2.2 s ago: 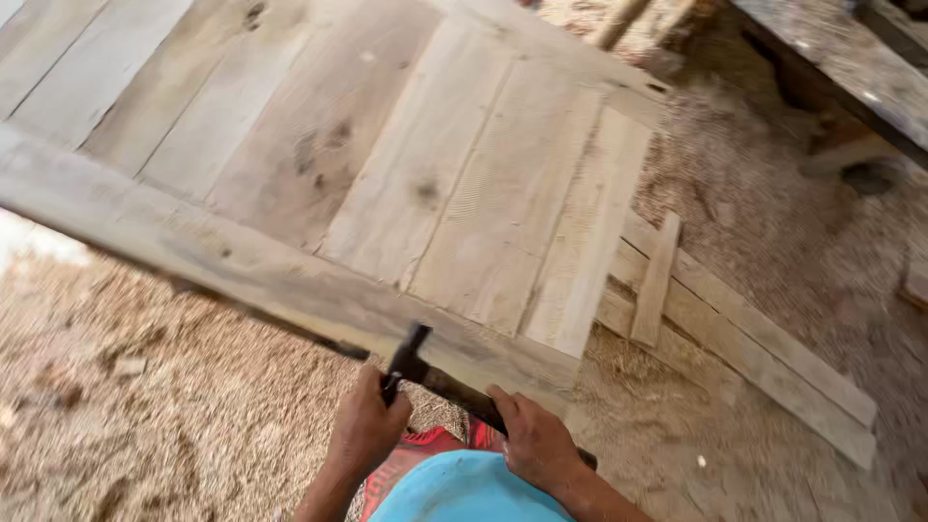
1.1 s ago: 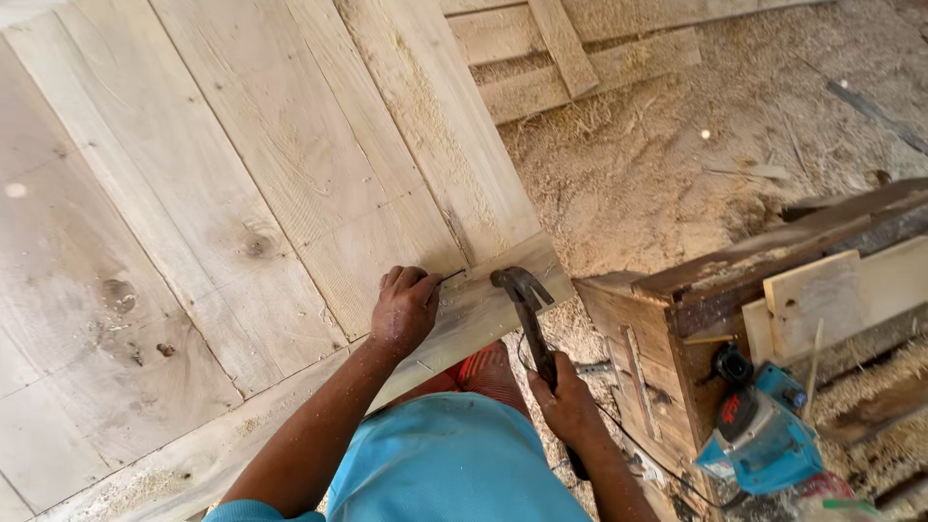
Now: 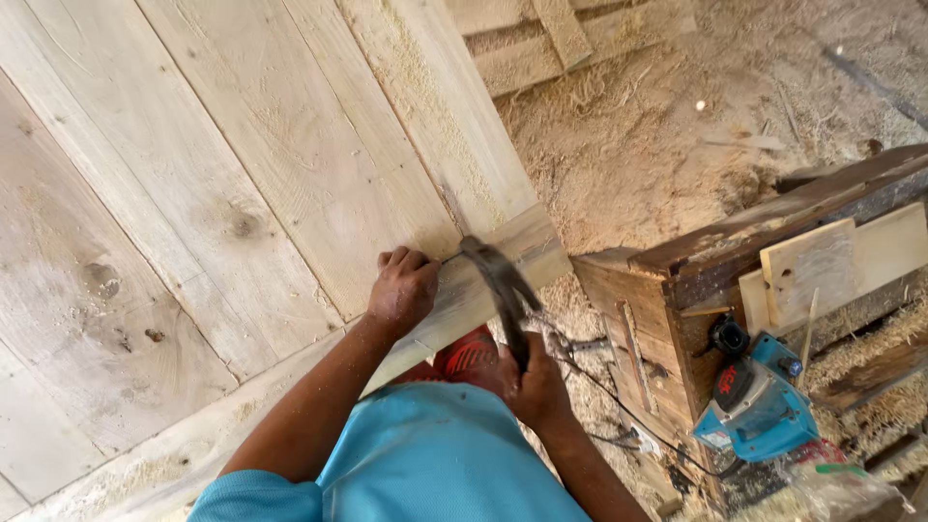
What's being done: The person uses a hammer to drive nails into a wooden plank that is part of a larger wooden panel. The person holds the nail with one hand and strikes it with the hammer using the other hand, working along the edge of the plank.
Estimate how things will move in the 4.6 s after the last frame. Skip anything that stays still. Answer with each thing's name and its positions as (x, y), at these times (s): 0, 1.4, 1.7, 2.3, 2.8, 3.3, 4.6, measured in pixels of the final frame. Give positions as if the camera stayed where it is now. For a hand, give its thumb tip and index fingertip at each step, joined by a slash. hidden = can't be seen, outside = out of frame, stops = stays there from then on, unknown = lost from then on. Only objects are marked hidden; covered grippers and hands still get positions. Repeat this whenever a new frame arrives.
dark claw hammer: (512, 322) (519, 336) (495, 310) (516, 340) (510, 356) (471, 336) (434, 371)
long steel nail: (448, 258) (425, 271) (427, 272) (400, 277) (407, 284) (407, 290) (325, 329)
left hand: (430, 276)/(437, 265) (408, 285)/(414, 278) (408, 284)/(415, 275) (385, 293)/(388, 284) (388, 294)/(393, 284) (391, 296)/(396, 287) (308, 343)/(310, 331)
right hand: (508, 353)/(518, 352) (509, 370)/(522, 360) (489, 350)/(500, 345) (508, 370)/(522, 368) (500, 392)/(514, 363) (472, 365)/(486, 367) (441, 416)/(458, 398)

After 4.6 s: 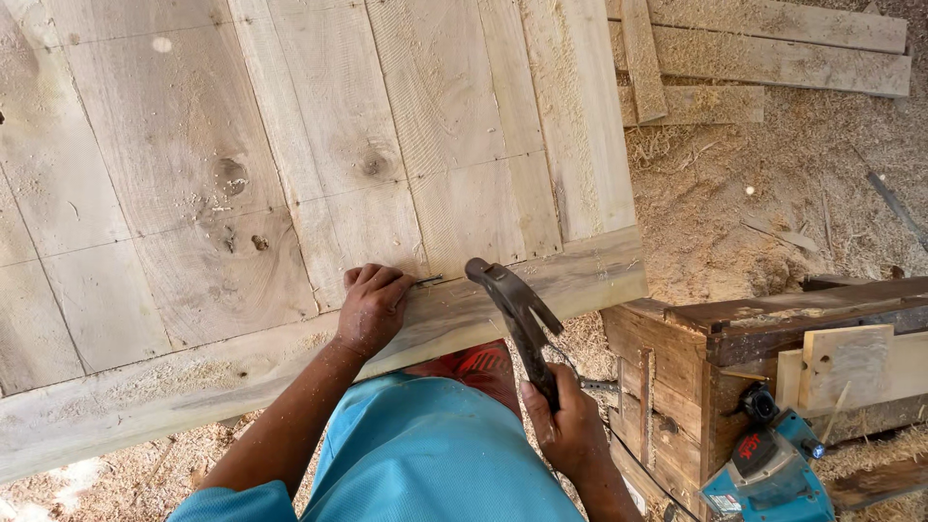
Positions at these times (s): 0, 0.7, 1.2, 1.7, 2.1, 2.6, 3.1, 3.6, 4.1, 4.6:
dark claw hammer: (528, 345) (498, 348) (513, 343) (478, 331) (497, 323) (512, 372) (439, 370) (374, 351) (376, 362) (405, 369)
long steel nail: (425, 281) (432, 306) (400, 288) (398, 302) (404, 291) (315, 329) (301, 321) (298, 319) (292, 313) (311, 361)
left hand: (405, 290)/(412, 279) (410, 316)/(426, 300) (377, 299)/(385, 287) (379, 305)/(386, 293) (383, 314)/(395, 300) (303, 342)/(302, 333) (280, 337)/(284, 323) (274, 337)/(282, 319) (277, 343)/(283, 325) (285, 371)/(292, 349)
right hand: (531, 388)/(543, 378) (498, 381)/(508, 371) (509, 382)/(520, 374) (481, 367)/(493, 362) (496, 362)/(508, 360) (514, 401)/(529, 401) (443, 415)/(461, 412) (377, 393)/(395, 389) (362, 413)/(381, 401) (397, 403)/(417, 406)

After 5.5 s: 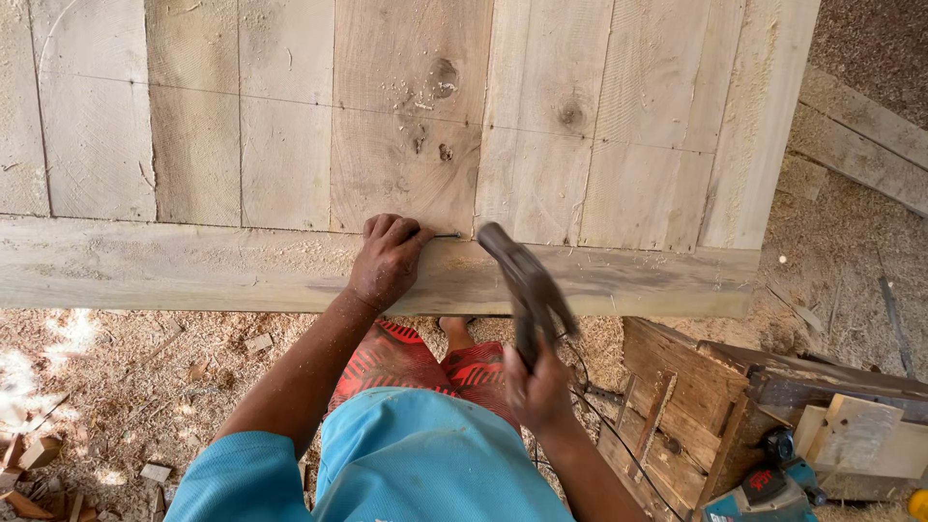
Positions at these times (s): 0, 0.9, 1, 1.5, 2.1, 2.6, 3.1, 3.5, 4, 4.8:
dark claw hammer: (528, 316) (515, 338) (504, 342) (426, 302) (397, 271) (443, 326) (364, 314) (346, 280) (373, 309) (199, 313)
long steel nail: (444, 236) (344, 232) (323, 233) (313, 229) (307, 232) (245, 241) (269, 228) (266, 227) (249, 285) (117, 221)
left hand: (412, 249)/(428, 234) (321, 249)/(328, 236) (298, 243)/(304, 229) (284, 242)/(294, 227) (278, 241)/(290, 222) (223, 250)/(225, 237) (241, 236)/(248, 220) (237, 233)/(248, 219) (225, 291)/(235, 276) (88, 237)/(93, 218)
right hand: (510, 342)/(515, 333) (507, 373)/(517, 385) (498, 375)/(507, 384) (415, 352)/(431, 342) (388, 304)/(413, 311) (437, 359)/(453, 360) (348, 374)/(366, 374) (327, 328)/(341, 329) (351, 351)/(368, 359) (154, 360)/(190, 353)

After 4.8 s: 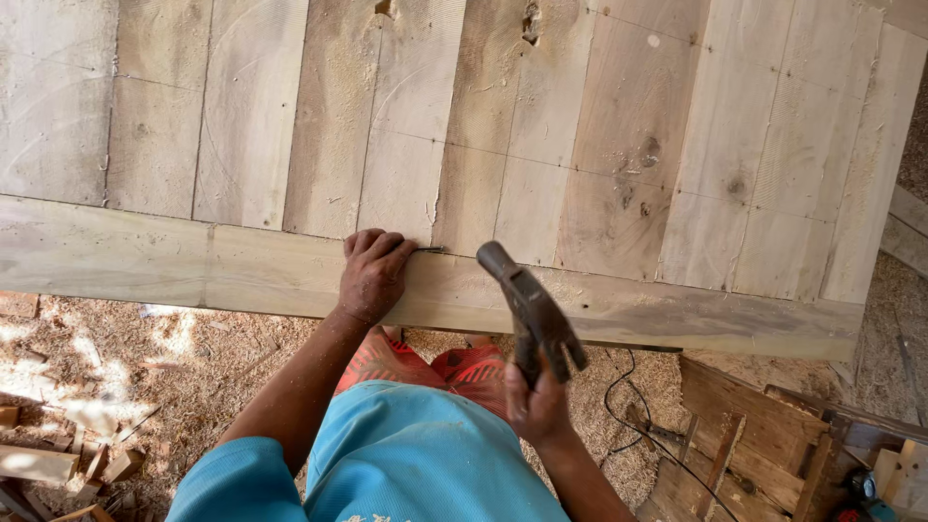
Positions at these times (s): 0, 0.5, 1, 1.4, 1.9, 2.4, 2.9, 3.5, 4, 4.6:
dark claw hammer: (531, 326) (496, 291) (508, 320) (482, 310) (441, 306) (455, 326) (386, 315) (330, 284) (379, 313) (287, 300)
long steel nail: (428, 249) (426, 253) (395, 243) (393, 237) (389, 244) (309, 230) (260, 226) (251, 227) (226, 247) (213, 213)
left hand: (401, 261)/(413, 246) (404, 272)/(415, 257) (370, 252)/(378, 241) (369, 247)/(379, 235) (369, 257)/(381, 242) (290, 242)/(296, 234) (235, 230)/(240, 221) (220, 239)/(230, 228) (203, 254)/(211, 241) (189, 220)/(194, 206)
right hand: (506, 363)/(508, 360) (497, 331)/(506, 339) (503, 358)/(510, 369) (465, 364)/(473, 363) (438, 346)/(460, 343) (440, 359)/(451, 377) (379, 350)/(396, 369) (304, 333)/(328, 336) (368, 344)/(382, 353) (250, 349)/(271, 360)

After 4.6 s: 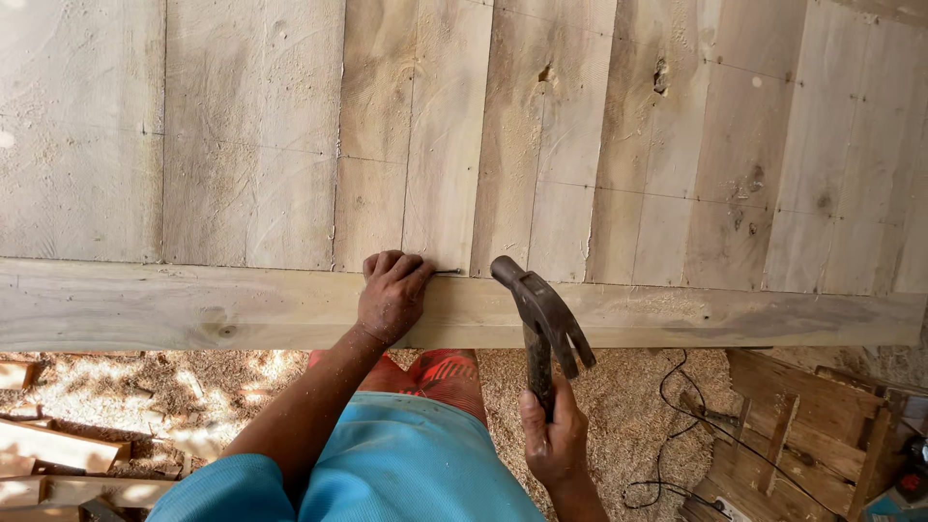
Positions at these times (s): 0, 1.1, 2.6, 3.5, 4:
dark claw hammer: (538, 345) (499, 359) (425, 354) (345, 334) (362, 345)
long steel nail: (447, 271) (343, 262) (305, 298) (284, 269) (280, 315)
left hand: (426, 278)/(433, 266) (323, 265)/(324, 258) (282, 296)/(289, 286) (262, 273)/(269, 261) (256, 317)/(265, 306)
right hand: (524, 390)/(526, 396) (488, 389)/(497, 409) (414, 382)/(424, 393) (326, 381)/(341, 391) (338, 389)/(353, 397)

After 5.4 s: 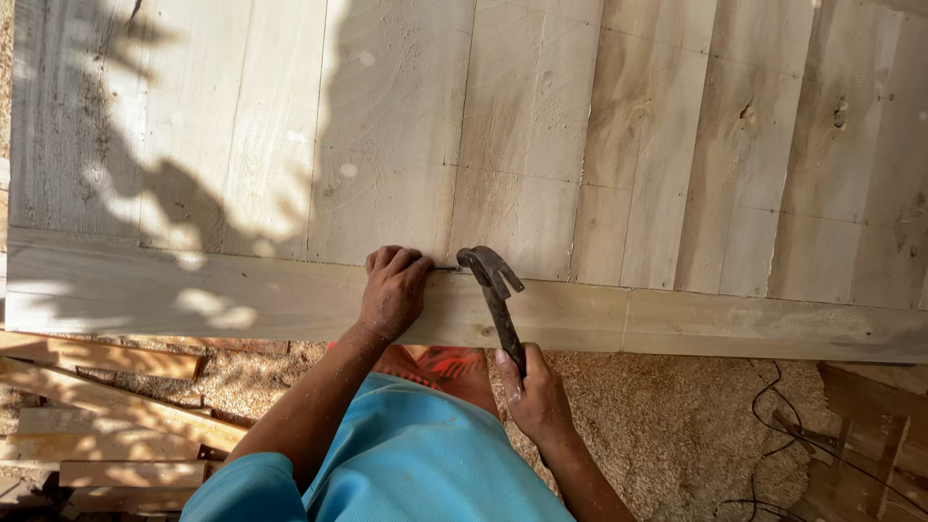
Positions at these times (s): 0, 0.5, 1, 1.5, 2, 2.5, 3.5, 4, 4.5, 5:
dark claw hammer: (503, 322) (499, 355) (472, 341) (486, 331) (432, 360) (342, 316) (346, 339) (320, 325) (346, 348) (241, 306)
long steel nail: (442, 268) (418, 268) (421, 263) (420, 267) (295, 253) (283, 256) (257, 254) (259, 251) (138, 251) (106, 241)
left hand: (425, 273)/(431, 263) (395, 270)/(403, 260) (396, 271)/(407, 258) (392, 277)/(404, 263) (274, 258)/(278, 247) (264, 265)/(273, 252) (236, 270)/(242, 252) (236, 258)/(245, 244) (115, 273)/(113, 255) (81, 259)/(82, 239)
right hand: (499, 359)/(512, 366) (486, 383)/(488, 400) (453, 373)/(460, 377) (464, 362)/(471, 378) (419, 394)/(425, 412) (332, 357)/(359, 363) (322, 390)/(340, 394) (302, 361)/(326, 361) (334, 390)/(352, 406) (229, 358)/(264, 358)

